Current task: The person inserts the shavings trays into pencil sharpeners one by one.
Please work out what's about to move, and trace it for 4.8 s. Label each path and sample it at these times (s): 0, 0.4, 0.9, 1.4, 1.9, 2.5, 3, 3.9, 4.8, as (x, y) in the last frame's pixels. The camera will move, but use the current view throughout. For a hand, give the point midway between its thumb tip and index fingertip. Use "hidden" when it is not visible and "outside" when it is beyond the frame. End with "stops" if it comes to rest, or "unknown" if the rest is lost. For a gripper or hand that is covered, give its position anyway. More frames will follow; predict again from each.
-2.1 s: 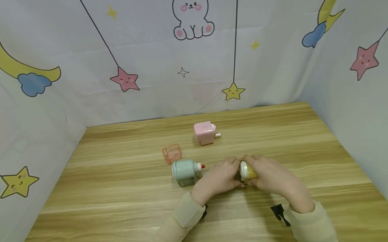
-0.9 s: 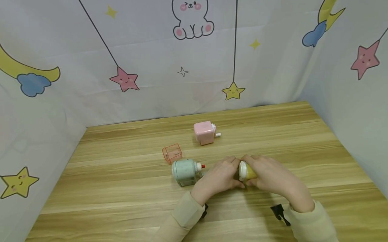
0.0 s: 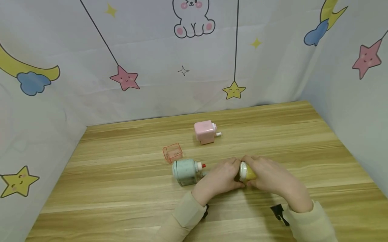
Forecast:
left hand: (239, 174) (238, 173) (240, 171) (236, 170) (234, 167) (230, 164) (219, 160) (197, 148) (173, 141)
right hand: (240, 174) (238, 172) (238, 172) (235, 168) (233, 165) (230, 162) (222, 160) (220, 150) (209, 140)

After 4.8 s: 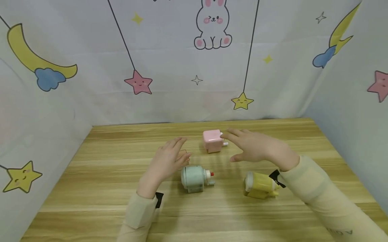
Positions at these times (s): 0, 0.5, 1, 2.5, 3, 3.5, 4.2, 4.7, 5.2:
pink pencil sharpener: (213, 141) (213, 141) (213, 142) (212, 142) (211, 143) (211, 143) (207, 146) (202, 147) (200, 147)
left hand: (185, 146) (179, 149) (174, 152) (171, 158) (172, 160) (174, 158) (175, 158) stops
right hand: (222, 147) (216, 144) (211, 139) (204, 138) (205, 141) (205, 140) (200, 143) (196, 145) (194, 145)

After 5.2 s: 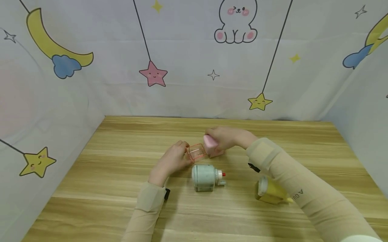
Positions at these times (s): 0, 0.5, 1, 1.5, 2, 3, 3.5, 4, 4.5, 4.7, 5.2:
pink pencil sharpener: (212, 146) (211, 146) (209, 146) (206, 147) (203, 148) stops
left hand: (188, 154) (189, 154) (190, 154) (190, 154) (190, 154) (192, 154) (193, 153) (195, 153) stops
right hand: (207, 143) (206, 143) (204, 144) (201, 146) (198, 148) stops

